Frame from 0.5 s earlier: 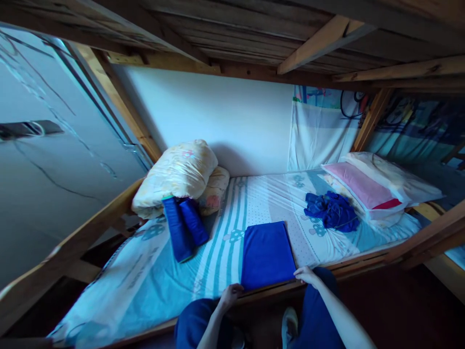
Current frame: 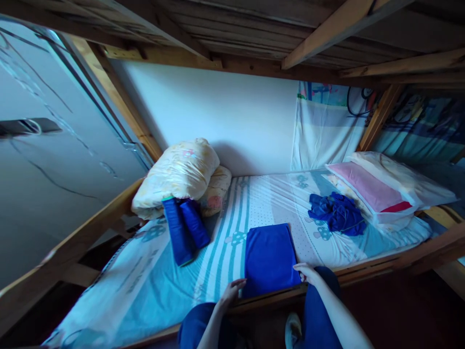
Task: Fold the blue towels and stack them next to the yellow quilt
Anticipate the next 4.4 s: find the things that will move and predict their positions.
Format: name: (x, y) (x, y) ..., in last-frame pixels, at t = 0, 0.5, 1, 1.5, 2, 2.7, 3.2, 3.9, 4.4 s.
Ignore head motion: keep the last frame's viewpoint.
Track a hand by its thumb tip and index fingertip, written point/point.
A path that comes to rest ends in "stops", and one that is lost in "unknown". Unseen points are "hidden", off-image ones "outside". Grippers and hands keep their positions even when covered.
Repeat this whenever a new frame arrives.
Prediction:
left hand: (248, 280)/(248, 281) (246, 257)/(247, 259) (248, 236)/(248, 238) (248, 233)/(248, 234) (251, 231)/(250, 231) (254, 236)/(251, 230) (258, 240)/(252, 231) (269, 263)/(265, 251) (253, 281)/(247, 270)
right hand: (293, 267)/(292, 268) (289, 250)/(288, 250) (283, 236)/(282, 233) (284, 232)/(283, 230) (287, 230)/(285, 227) (279, 230)/(280, 223) (280, 229)/(283, 222) (272, 261)/(272, 249) (290, 266)/(288, 256)

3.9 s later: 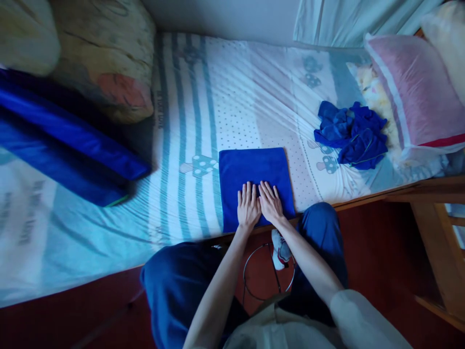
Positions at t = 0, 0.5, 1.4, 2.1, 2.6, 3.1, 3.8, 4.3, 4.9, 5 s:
left hand: (256, 196)/(250, 182) (236, 215)/(227, 202) (226, 225)/(224, 221) (227, 222)/(224, 227) (230, 231)/(227, 230) (231, 230)/(229, 225) (228, 213)/(226, 212) (225, 205)/(227, 205) stops
right hand: (261, 194)/(260, 180) (284, 200)/(281, 188) (296, 218)/(294, 213) (292, 210)/(297, 210) (297, 213)/(298, 213) (296, 215)/(294, 207) (293, 198)/(293, 196) (291, 194)/(290, 192) (288, 192)/(288, 192) (288, 192)/(288, 192)

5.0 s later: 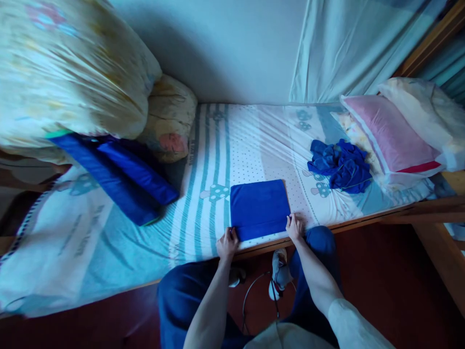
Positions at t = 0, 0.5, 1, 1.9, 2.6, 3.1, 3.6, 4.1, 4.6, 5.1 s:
left hand: (234, 229)/(233, 231) (231, 231)/(232, 233) (230, 231)/(231, 232) (248, 239)/(247, 226) (240, 236)/(248, 222) (231, 249)/(241, 238) (232, 235)/(232, 232) (228, 234)/(227, 232) stops
right hand: (287, 216)/(287, 217) (289, 217)/(289, 218) (290, 217)/(290, 218) (281, 231)/(280, 218) (278, 224)/(275, 224) (289, 232)/(284, 231) (285, 223)/(284, 216) (283, 226)/(286, 222) (279, 223)/(287, 220) (280, 224)/(286, 220)

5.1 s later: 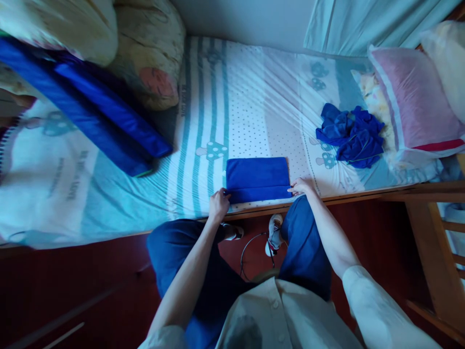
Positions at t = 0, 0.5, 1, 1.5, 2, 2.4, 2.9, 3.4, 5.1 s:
left hand: (228, 194)/(228, 190) (228, 194)/(228, 190) (239, 198)/(241, 189) (239, 202)/(242, 188) (236, 201)/(243, 188) (235, 209)/(245, 196) (231, 207)/(244, 197) (228, 208)/(242, 194) unknown
right hand: (281, 190)/(288, 187) (283, 193)/(289, 190) (283, 190)/(281, 185) (285, 198)/(278, 186) (283, 195)/(279, 188) (285, 202)/(279, 197) (288, 201)/(282, 197) (288, 201)/(282, 193) (282, 189)/(283, 191)

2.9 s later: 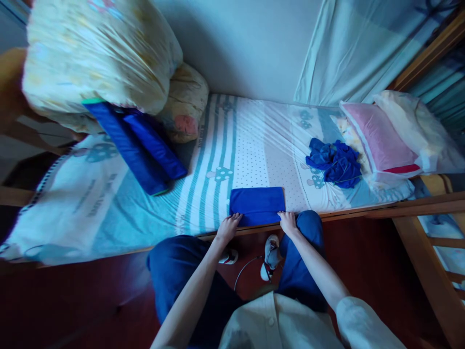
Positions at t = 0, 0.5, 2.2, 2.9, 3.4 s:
right hand: (283, 217)/(277, 214) (283, 218)/(277, 211) (278, 207)/(278, 209) (279, 206)/(280, 206) (273, 212)/(270, 205)

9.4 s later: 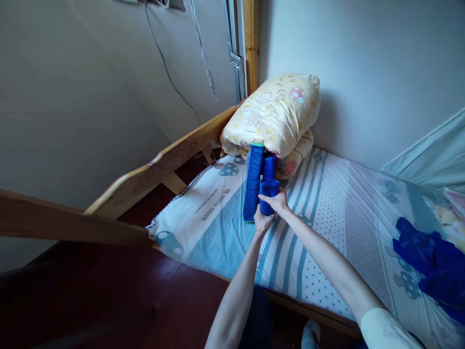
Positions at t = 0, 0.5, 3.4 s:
left hand: (274, 212)/(266, 203) (275, 212)/(265, 201) (308, 278)/(305, 274)
right hand: (257, 194)/(263, 190) (258, 194)/(266, 190) outside

